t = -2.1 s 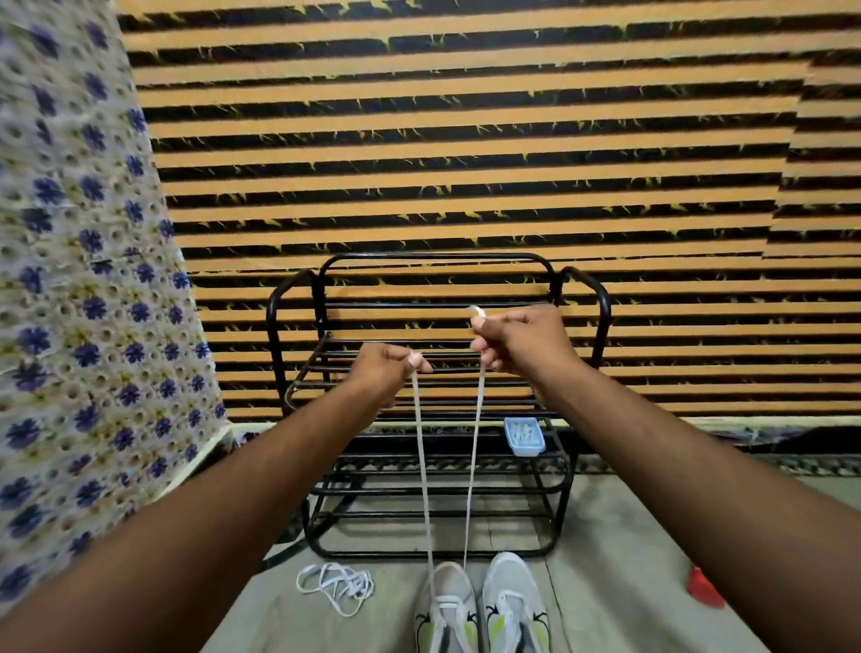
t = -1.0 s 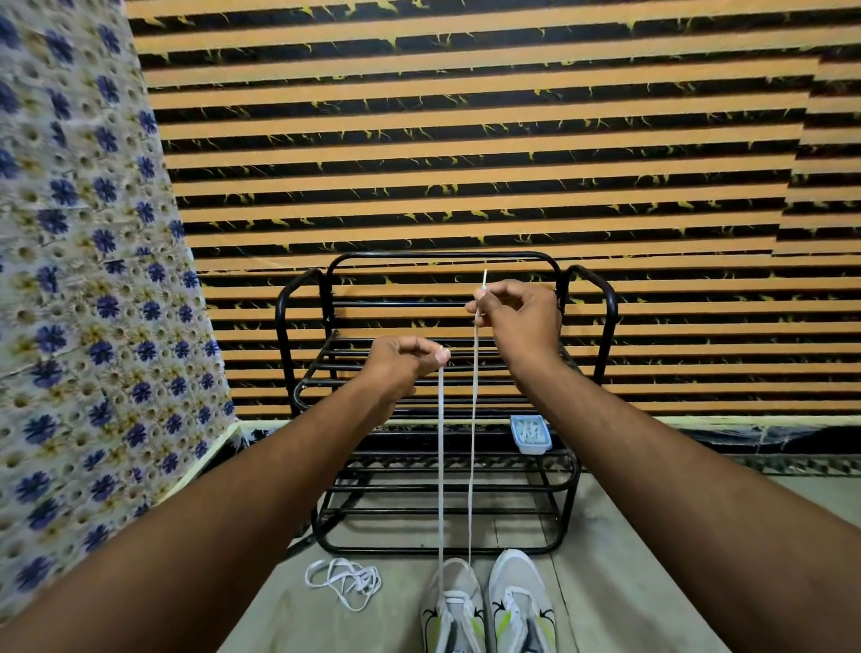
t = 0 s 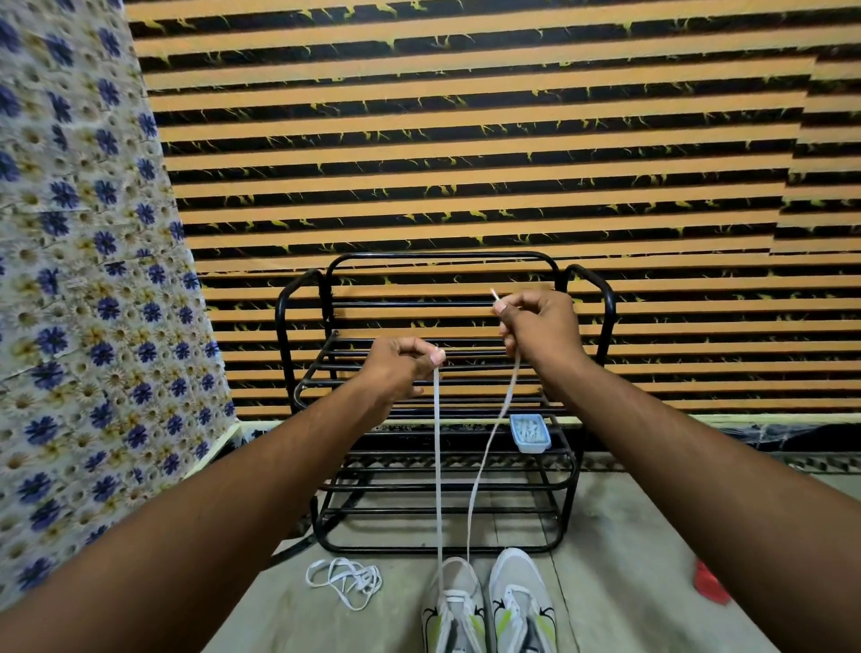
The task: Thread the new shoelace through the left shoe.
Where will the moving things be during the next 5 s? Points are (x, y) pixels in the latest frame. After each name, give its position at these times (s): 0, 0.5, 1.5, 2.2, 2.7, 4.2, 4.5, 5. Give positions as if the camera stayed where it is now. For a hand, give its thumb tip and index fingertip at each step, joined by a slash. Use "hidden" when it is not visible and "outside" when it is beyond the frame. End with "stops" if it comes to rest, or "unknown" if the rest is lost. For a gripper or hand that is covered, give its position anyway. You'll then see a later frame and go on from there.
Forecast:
white shoelace: (439, 464) (492, 579) (488, 593) (457, 595) (436, 584) (473, 466) (456, 467) (457, 463)
white sneaker with neon green accents: (453, 619) (453, 619) (454, 652) outside outside (450, 615) stops
left hand: (443, 354)/(441, 359) (438, 428)/(433, 438) (434, 608)/(443, 602) (412, 582)/(416, 577) (416, 542)/(419, 553) (438, 311)/(438, 313) (437, 303)/(436, 305) (435, 301)/(435, 303)
right hand: (503, 303)/(495, 310) (506, 429)/(511, 449) (453, 620)/(465, 628) (465, 632)/(459, 634) (462, 631)/(459, 635) (472, 348)/(472, 351) (448, 353)/(448, 357) (451, 354)/(452, 354)

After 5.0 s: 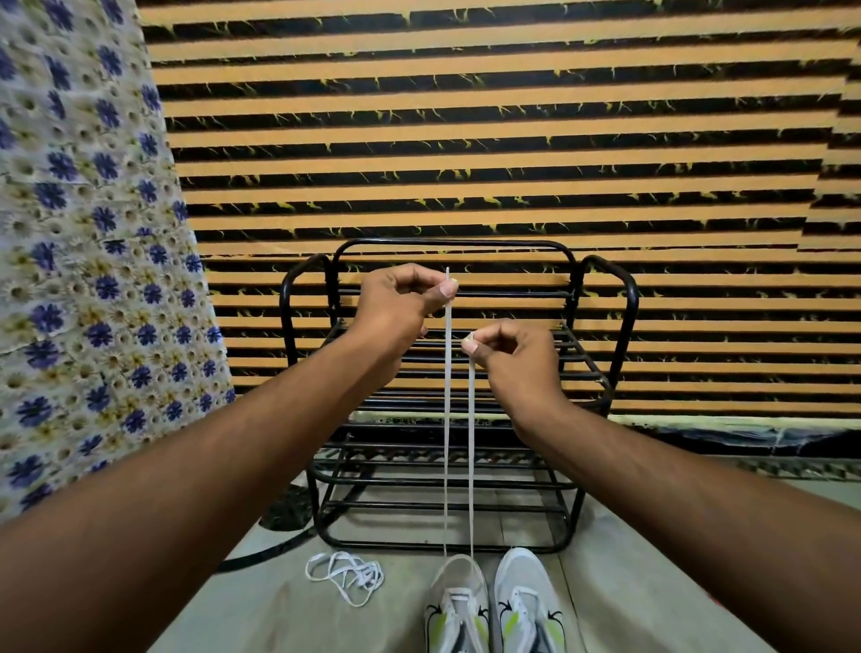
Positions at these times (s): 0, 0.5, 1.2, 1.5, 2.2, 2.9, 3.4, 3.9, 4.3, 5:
white shoelace: (471, 458) (407, 479) (460, 591) (462, 597) (464, 596) (446, 550) (479, 456) stops
left hand: (452, 283)/(452, 285) (463, 383)/(462, 391) (436, 605)/(443, 590) (440, 611)/(444, 605) (446, 617)/(445, 609) (450, 486)/(448, 471) (434, 334)/(437, 338) (469, 319)/(474, 315) (466, 317)/(468, 313) (452, 324)/(457, 325)
right hand: (466, 342)/(467, 341) (502, 415)/(499, 426) (478, 585)/(480, 580) (483, 599)/(476, 596) (494, 589)/(489, 586) (504, 481)/(488, 473) (484, 321)/(483, 325) (488, 322)/(485, 315) (487, 323)/(506, 308) (494, 334)/(503, 323)

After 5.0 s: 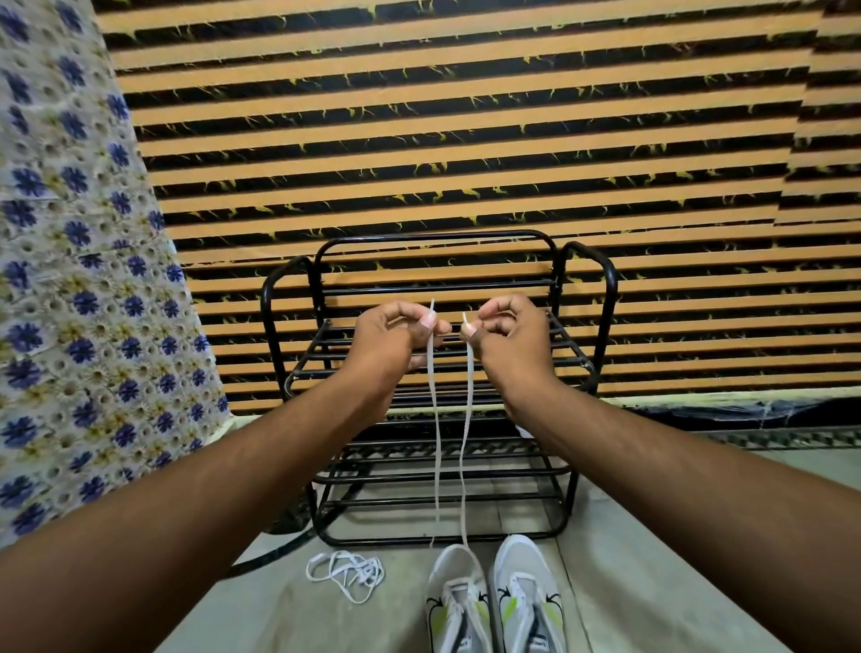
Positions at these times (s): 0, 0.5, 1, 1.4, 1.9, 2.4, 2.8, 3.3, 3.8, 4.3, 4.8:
white shoelace: (464, 444) (409, 534) (457, 581) (460, 583) (460, 583) (461, 586) (465, 581) (437, 521) (432, 447) stops
white sneaker with neon green accents: (459, 613) (459, 613) (460, 630) (460, 624) (461, 612) (462, 605) (456, 611) stops
left hand: (430, 319)/(435, 320) (448, 454)/(446, 452) (435, 609)/(443, 584) (450, 616)/(445, 605) (455, 613)/(444, 597) (455, 617)/(447, 591) (449, 587)/(448, 570) (440, 450)/(441, 445) (426, 326)/(433, 334) (423, 317)/(429, 318) (425, 316)/(425, 314)
right hand: (472, 326)/(481, 314) (498, 434)/(487, 432) (480, 567)/(478, 565) (486, 584)/(481, 589) (490, 585)/(484, 590) (492, 578)/(487, 589) (495, 572)/(490, 582) (497, 459)/(479, 465) (486, 332)/(470, 344) (465, 316)/(452, 312) (451, 316)/(457, 302)

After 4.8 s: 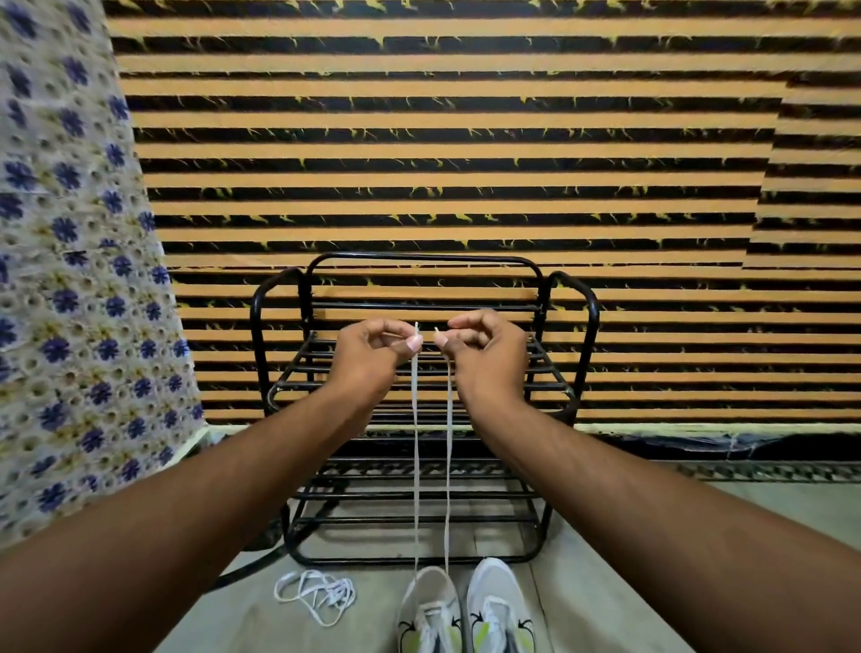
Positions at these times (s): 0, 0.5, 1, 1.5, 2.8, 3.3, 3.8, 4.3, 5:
white shoelace: (416, 464) (420, 466) (423, 467) (424, 467) (479, 544) (438, 599) (437, 609) (423, 610) (417, 618)
left hand: (417, 336)/(417, 334) (423, 335)/(426, 338) (423, 338)/(428, 335) (426, 335)/(432, 333) (414, 420)/(416, 423) (405, 610)/(406, 611) outside/(436, 626) (417, 644)/(417, 625) (414, 644)/(418, 621)
right hand: (442, 338)/(449, 324) (446, 337)/(457, 325) (441, 334)/(457, 323) (443, 332)/(459, 321) (483, 414)/(482, 415) (449, 553)/(443, 552) (440, 607)/(440, 579) (439, 608)/(435, 592) (428, 616)/(420, 590)

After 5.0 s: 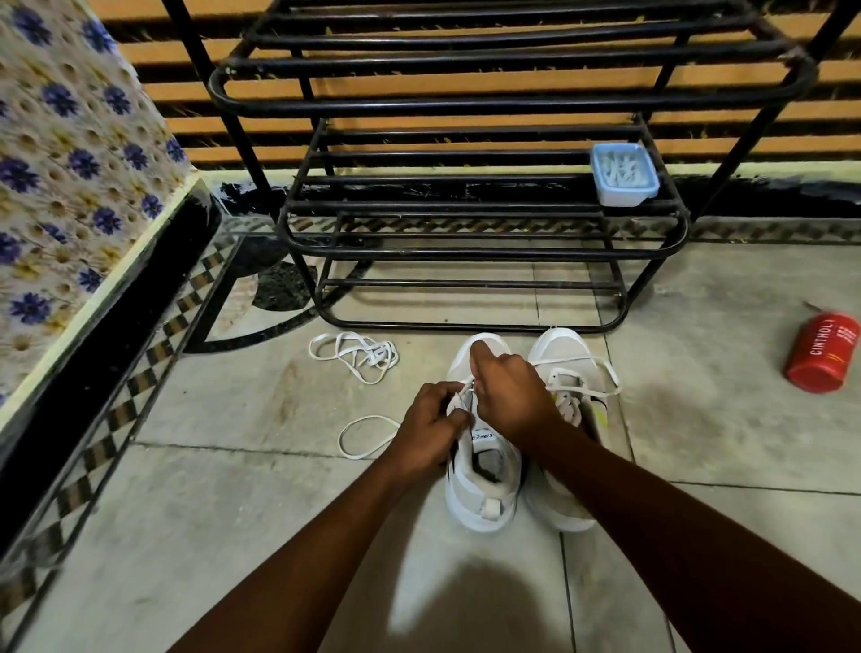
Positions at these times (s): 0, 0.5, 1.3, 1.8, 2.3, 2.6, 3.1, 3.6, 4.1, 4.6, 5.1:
white shoelace: (470, 386) (470, 387) (471, 386) (472, 387) (469, 392) (489, 385) (468, 380) (478, 383) (482, 382) (467, 382) (461, 381)
left hand: (467, 414)/(471, 390) (467, 410)/(472, 391) (467, 414)/(469, 390) (468, 419)/(469, 391) (474, 416)/(473, 393) (460, 392)/(469, 397) (421, 338)/(427, 335) (450, 374)/(443, 373) (463, 391)/(450, 388) (459, 362)/(449, 364) (449, 377)/(447, 397)
right hand: (483, 385)/(474, 360) (489, 388)/(480, 366) (499, 381)/(488, 381) (486, 385)/(487, 379) (485, 390)/(480, 383) (489, 421)/(489, 426) (491, 442)/(492, 437) (489, 444)/(487, 439) (493, 440)/(491, 436) (491, 432)/(485, 425) (493, 437)/(486, 428)

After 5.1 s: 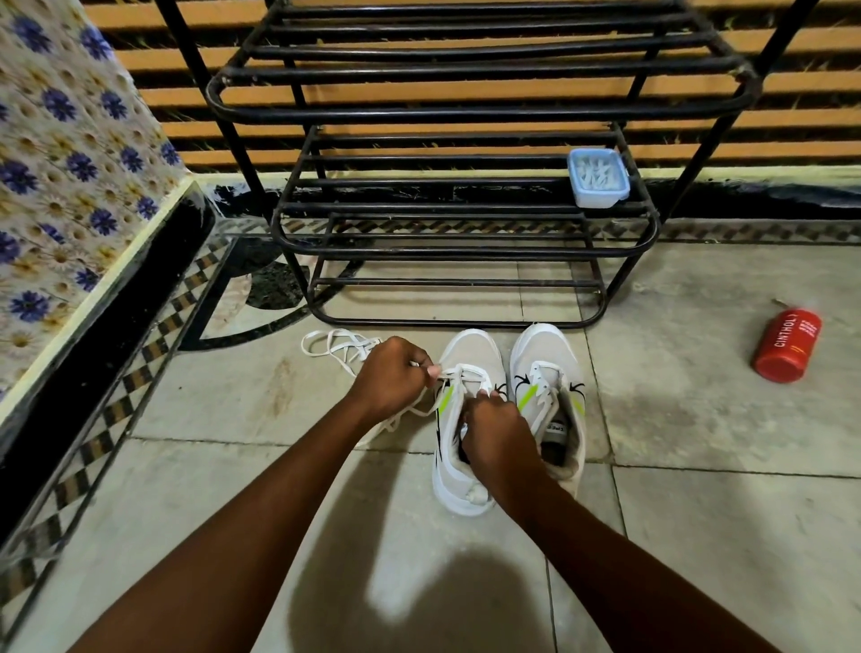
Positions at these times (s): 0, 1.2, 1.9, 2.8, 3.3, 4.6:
white shoelace: (447, 373) (424, 418) (425, 358) (427, 326) (419, 358) (465, 369)
left hand: (435, 369)/(433, 388) (399, 422)/(411, 416) (408, 363)/(407, 364) (332, 354)/(337, 354) (353, 384)/(353, 396) (476, 382)/(475, 380)
right hand: (477, 425)/(471, 418) (465, 398)/(477, 405) (467, 389)/(465, 359) (507, 299)/(512, 306) (489, 326)/(483, 330) (501, 398)/(496, 377)

